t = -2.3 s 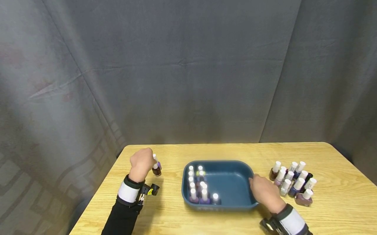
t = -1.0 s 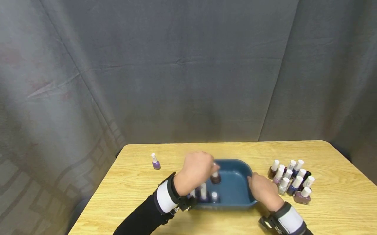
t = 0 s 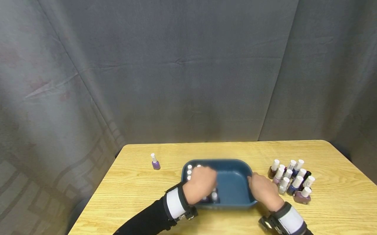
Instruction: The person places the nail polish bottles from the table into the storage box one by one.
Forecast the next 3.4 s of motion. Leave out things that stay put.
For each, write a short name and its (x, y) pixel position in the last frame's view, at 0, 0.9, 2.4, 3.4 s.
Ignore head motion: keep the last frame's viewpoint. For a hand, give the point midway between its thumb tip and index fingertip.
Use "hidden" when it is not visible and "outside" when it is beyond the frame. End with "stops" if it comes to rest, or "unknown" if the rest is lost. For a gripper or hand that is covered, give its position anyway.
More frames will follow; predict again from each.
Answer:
purple nail polish bottle: (155, 163) (155, 163) (156, 163) (175, 153)
left hand: (214, 187) (213, 188) (156, 157) (175, 149)

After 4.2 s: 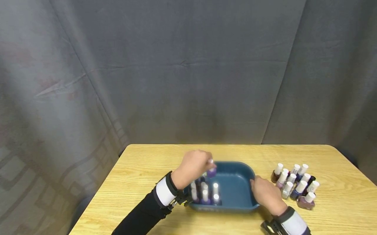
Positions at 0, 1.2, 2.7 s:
purple nail polish bottle: (211, 169) (215, 182) (216, 182)
left hand: (215, 167) (220, 184) (191, 166)

